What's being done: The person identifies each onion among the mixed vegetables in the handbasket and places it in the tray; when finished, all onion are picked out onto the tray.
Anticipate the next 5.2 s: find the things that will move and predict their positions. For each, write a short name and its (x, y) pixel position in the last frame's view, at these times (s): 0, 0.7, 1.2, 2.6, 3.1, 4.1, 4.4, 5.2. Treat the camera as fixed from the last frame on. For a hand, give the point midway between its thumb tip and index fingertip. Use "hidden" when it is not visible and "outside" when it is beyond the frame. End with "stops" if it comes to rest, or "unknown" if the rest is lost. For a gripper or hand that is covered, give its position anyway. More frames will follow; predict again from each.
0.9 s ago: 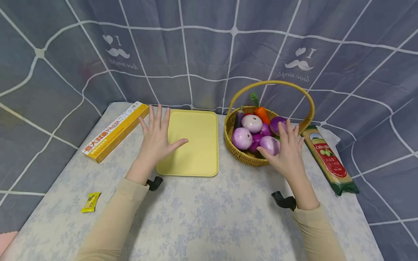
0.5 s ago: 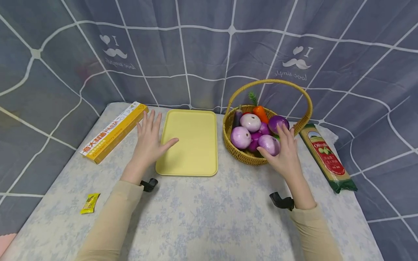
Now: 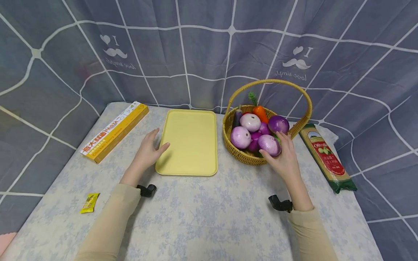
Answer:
light purple onion: (268, 145) (269, 145) (270, 145) (190, 129) (184, 128) stops
left hand: (160, 135) (160, 147) (158, 149) (160, 153) stops
right hand: (268, 142) (267, 143) (267, 144) (189, 126) (183, 124) (186, 127) (205, 129) (240, 134)

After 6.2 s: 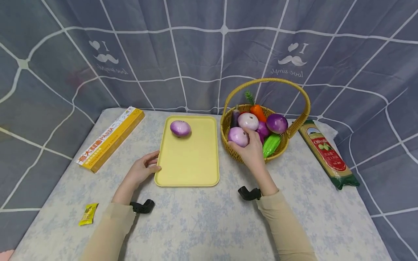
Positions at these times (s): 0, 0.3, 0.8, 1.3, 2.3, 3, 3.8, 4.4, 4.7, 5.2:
light purple onion: (238, 137) (236, 135) (209, 135) (186, 145) (179, 147) stops
right hand: (234, 136) (231, 132) (204, 134) (180, 144) (175, 145) (175, 147) (202, 143) (248, 136) (253, 135) (252, 136)

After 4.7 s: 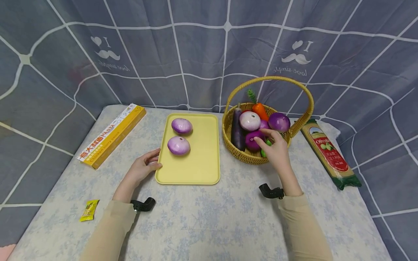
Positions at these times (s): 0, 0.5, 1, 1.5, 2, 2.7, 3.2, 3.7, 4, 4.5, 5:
magenta onion: (254, 141) (255, 140) (255, 140) (254, 141) (254, 141) (257, 139) (243, 136) (206, 156) (193, 165) (183, 168) (182, 169)
right hand: (255, 134) (254, 135) (254, 137) (254, 139) (254, 140) (256, 138) (242, 135) (206, 154) (192, 162) (181, 166) (181, 165)

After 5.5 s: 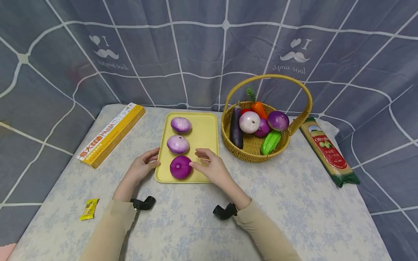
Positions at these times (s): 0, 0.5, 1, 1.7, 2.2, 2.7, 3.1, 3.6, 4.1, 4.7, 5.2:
pale lilac onion: (250, 122) (250, 122) (250, 122) (249, 121) (248, 120) (249, 121) (249, 123) (233, 128) (212, 134) (199, 132) (201, 130)
right hand: (191, 156) (225, 134) (251, 125) (250, 122) (247, 119) (247, 120) (247, 121) (232, 128) (212, 133) (198, 131) (200, 129)

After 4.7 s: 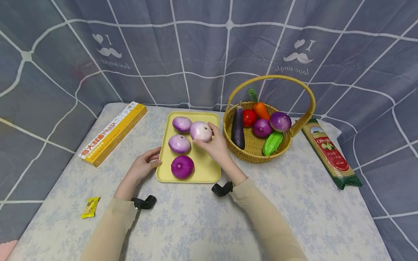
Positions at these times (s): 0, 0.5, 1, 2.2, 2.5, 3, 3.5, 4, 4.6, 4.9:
purple and white onion: (281, 122) (281, 122) (281, 122) (281, 122) (281, 122) (281, 122) (278, 122) (277, 122) (278, 125) (277, 129)
right hand: (200, 131) (202, 129) (202, 130) (222, 138) (249, 135) (273, 129) (273, 122) (275, 122) (276, 124) (275, 129)

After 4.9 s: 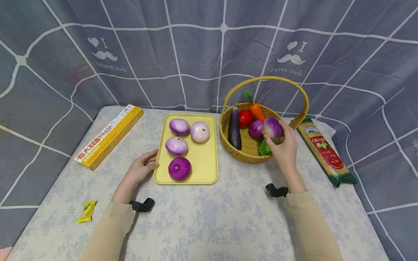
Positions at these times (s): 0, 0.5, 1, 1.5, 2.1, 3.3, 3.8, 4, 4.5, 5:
purple and white onion: (272, 129) (254, 138) (220, 144) (201, 149) (199, 150) (200, 145) stops
right hand: (270, 129) (254, 138) (220, 144) (201, 148) (200, 148) (204, 143) (227, 133) (245, 127) (261, 123) (261, 121)

